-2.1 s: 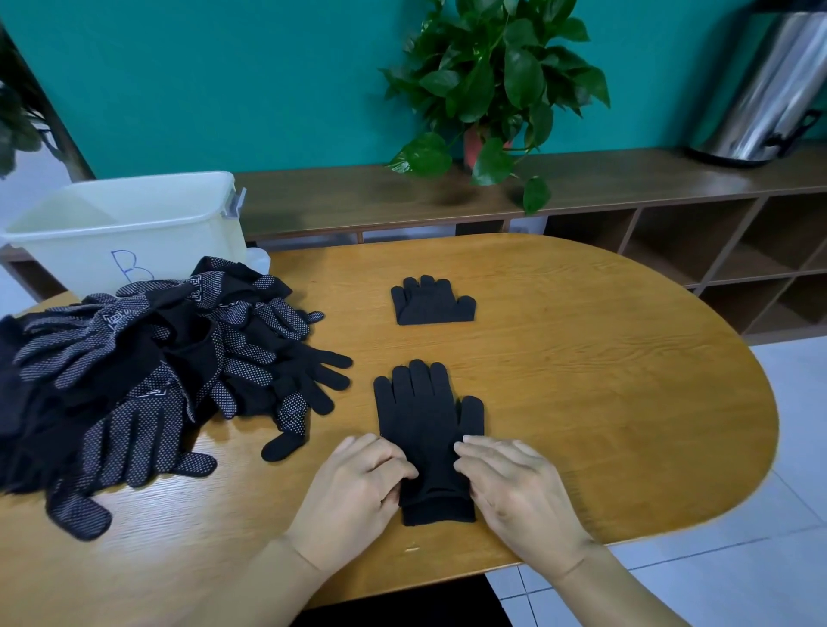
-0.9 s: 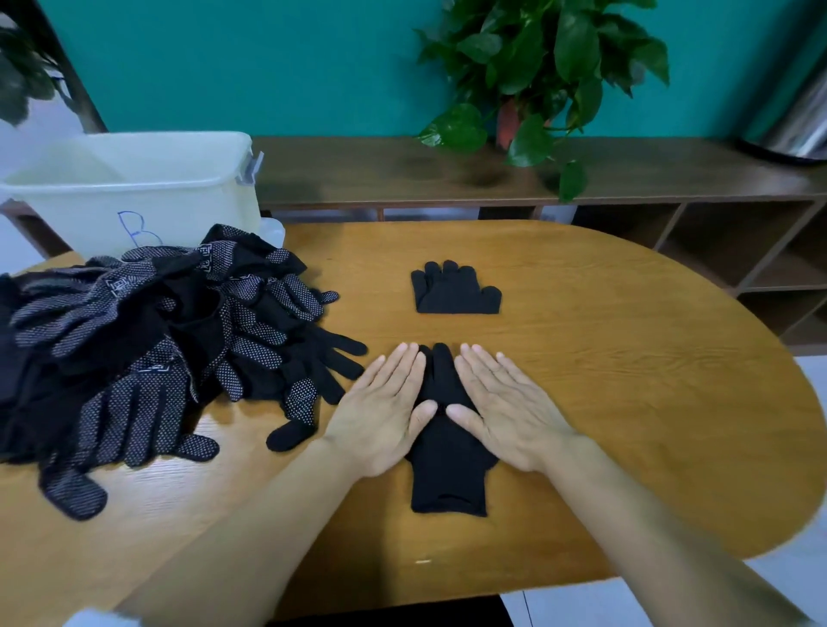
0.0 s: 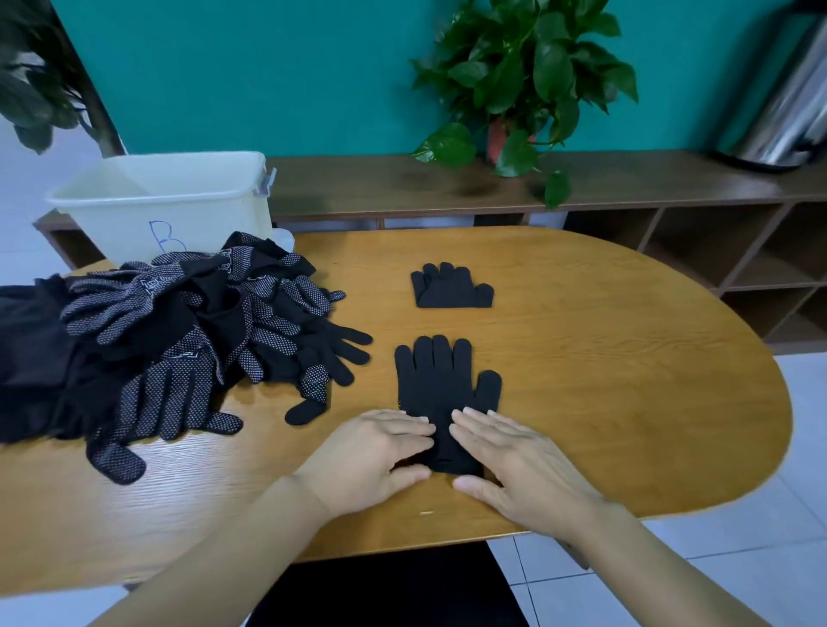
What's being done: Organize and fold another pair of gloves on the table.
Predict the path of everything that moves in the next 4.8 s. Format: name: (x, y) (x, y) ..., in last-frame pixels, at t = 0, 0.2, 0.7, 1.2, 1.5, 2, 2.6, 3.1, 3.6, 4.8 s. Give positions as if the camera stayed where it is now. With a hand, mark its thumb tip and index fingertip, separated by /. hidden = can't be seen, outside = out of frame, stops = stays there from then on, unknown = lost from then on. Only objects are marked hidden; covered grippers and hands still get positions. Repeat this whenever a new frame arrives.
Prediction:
pair of black gloves: (443, 401) (443, 398) (440, 342) (446, 302) (451, 235) (447, 383) (441, 401) (441, 401) (441, 401) (436, 380)
left hand: (431, 468)/(432, 447) (427, 446)/(436, 436) (425, 278)/(409, 296) (434, 261)/(414, 273) (443, 245)/(413, 242) (411, 446)/(432, 431) (437, 389)/(427, 345) (437, 480)/(437, 410) (432, 461)/(431, 443) (424, 391)/(409, 406)
right hand: (452, 472)/(457, 433) (448, 468)/(446, 404) (453, 270)/(472, 295) (460, 258)/(478, 280) (459, 241)/(478, 252) (494, 464)/(456, 429) (434, 395)/(435, 351) (454, 431)/(450, 393) (445, 481)/(441, 409) (463, 384)/(482, 397)

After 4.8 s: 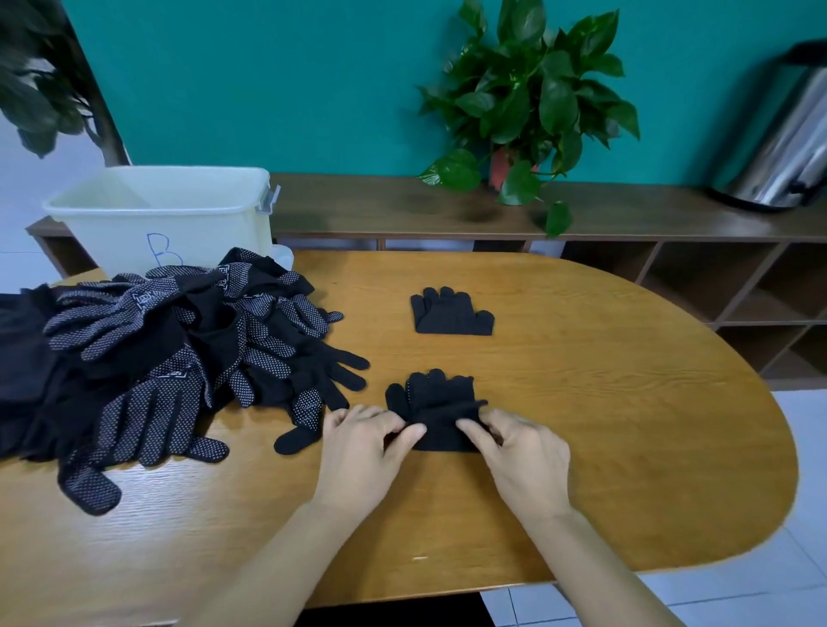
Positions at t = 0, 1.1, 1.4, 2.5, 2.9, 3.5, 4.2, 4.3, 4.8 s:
pair of black gloves: (437, 414) (435, 402) (435, 402) (448, 324) (449, 247) (447, 318) (453, 316) (460, 313) (524, 297)
folded pair of black gloves: (450, 315) (450, 315) (450, 315) (450, 315) (450, 315) (450, 315) (459, 336) (464, 334) (530, 318)
left hand: (423, 424)/(407, 438) (413, 447)/(400, 383) (418, 458)/(419, 410) (402, 354)/(429, 314) (421, 244)/(439, 213) (409, 347)/(434, 312) (429, 363)/(444, 330) (436, 357)/(451, 326) (520, 303)/(533, 282)
right hand: (464, 418)/(482, 432) (453, 434)/(460, 377) (455, 436)/(459, 400) (481, 344)/(464, 315) (478, 258)/(464, 233) (475, 334)/(458, 306) (472, 355)/(465, 326) (479, 354)/(471, 324) (550, 327)/(537, 303)

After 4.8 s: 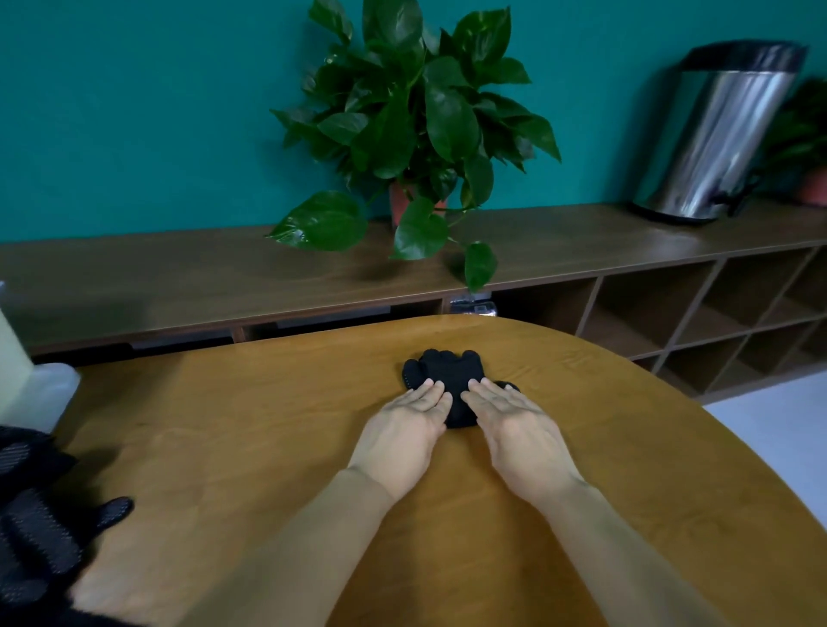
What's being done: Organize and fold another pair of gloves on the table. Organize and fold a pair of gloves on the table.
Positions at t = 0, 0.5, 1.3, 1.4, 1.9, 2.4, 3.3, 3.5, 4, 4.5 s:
pair of black gloves: (450, 381) (479, 366) (482, 356) stops
folded pair of black gloves: (461, 419) (486, 399) (508, 382) stops
left hand: (442, 409)/(455, 371) (469, 407)/(468, 350) outside outside outside outside unknown
right hand: (490, 430)/(467, 398) (515, 414)/(498, 371) outside outside outside outside unknown

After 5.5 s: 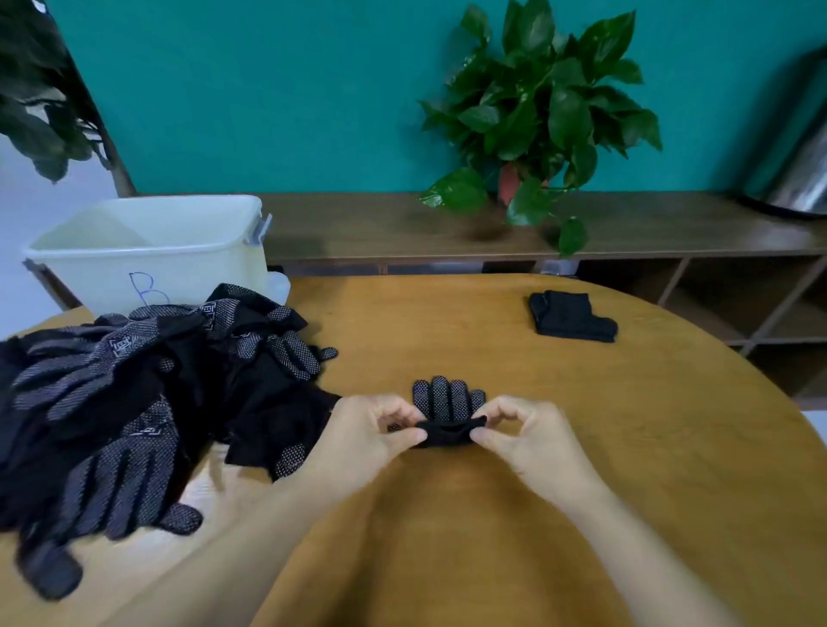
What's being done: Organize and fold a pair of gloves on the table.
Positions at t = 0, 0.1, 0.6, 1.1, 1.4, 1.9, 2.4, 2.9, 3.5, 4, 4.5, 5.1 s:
black dotted glove: (447, 416) (447, 437) (447, 460) stops
black dotted glove: (282, 416) (282, 416) (282, 416) (282, 416) (282, 416) (282, 416) (282, 416) (276, 426) (265, 414) (247, 381) (296, 410) (443, 414)
left hand: (423, 433)/(427, 430) (424, 475)/(429, 478) (396, 480)/(414, 458) (434, 489)/(429, 422) (428, 474)/(422, 414) (255, 493)/(263, 444) (224, 401)/(229, 393) (248, 411)/(234, 392) (237, 411)/(215, 376) (191, 346)/(217, 354) (236, 369)/(272, 386) (413, 369)/(426, 371)
right hand: (472, 435)/(471, 432) (473, 478)/(471, 472) (504, 480)/(484, 459) (456, 474)/(455, 411) (456, 438)/(459, 411) (372, 451)/(370, 439) (289, 379)/(290, 373) (257, 375)/(279, 359) (251, 387)/(264, 397) (250, 324)/(265, 342) (321, 353)/(341, 367) (474, 362)/(499, 396)

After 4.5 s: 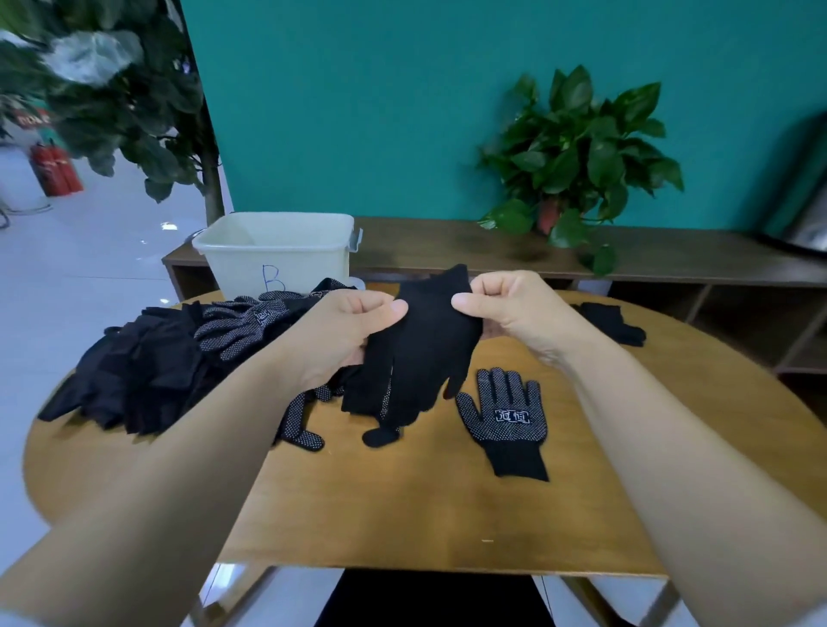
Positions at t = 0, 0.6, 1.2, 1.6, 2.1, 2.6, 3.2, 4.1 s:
black dotted glove: (426, 343) (520, 359) (603, 320) (602, 409) (597, 430) stops
left hand: (401, 308)/(415, 324) (502, 324)/(509, 328) (595, 308)/(588, 305) (596, 431)/(604, 428) (593, 425)/(604, 407) (603, 440)/(584, 398) (550, 421)/(524, 379) (361, 395)/(338, 402)
right hand: (452, 302)/(466, 310) (545, 320)/(565, 337) (631, 310)/(640, 310) (635, 444)/(637, 436) (651, 433)/(628, 408) (628, 430)/(610, 396) (559, 407)/(558, 390) (363, 390)/(370, 371)

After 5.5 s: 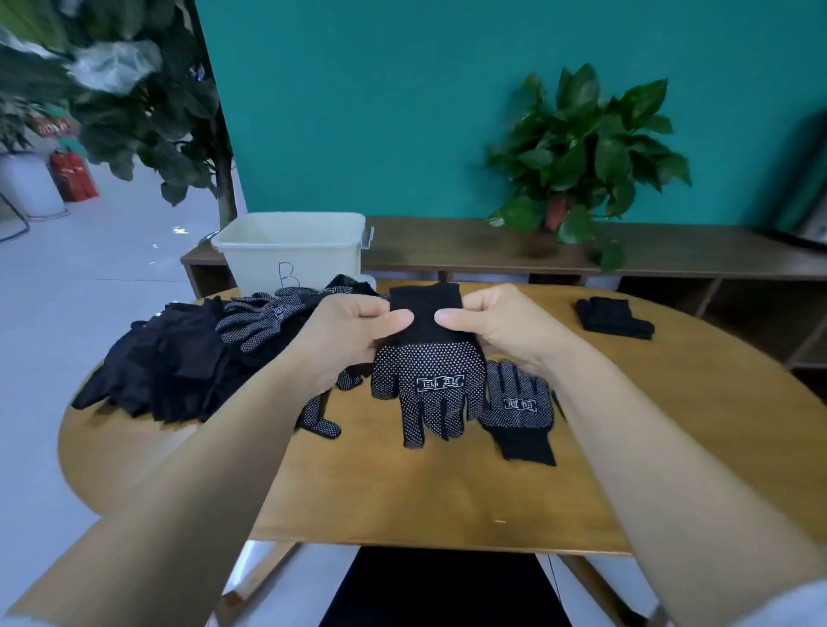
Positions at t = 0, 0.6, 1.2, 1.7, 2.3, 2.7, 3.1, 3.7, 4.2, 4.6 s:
black dotted glove: (430, 362) (486, 344) (516, 293) (518, 333) (514, 397) (513, 402) (517, 408) stops
left hand: (412, 317)/(408, 331) (465, 307)/(462, 317) (503, 270)/(496, 272) (506, 313)/(500, 315) (498, 440)/(504, 419) (483, 455)/(504, 434) (482, 457)/(505, 438) (484, 411)/(497, 409) (519, 394)/(508, 363) (512, 442)/(503, 402)
right hand: (435, 317)/(435, 330) (491, 299)/(504, 326) (525, 266)/(551, 276) (527, 312)/(543, 329) (536, 469)/(520, 427) (550, 467)/(523, 426) (545, 479)/(526, 442) (571, 427)/(541, 416) (516, 391)/(520, 358) (525, 428)/(519, 394)

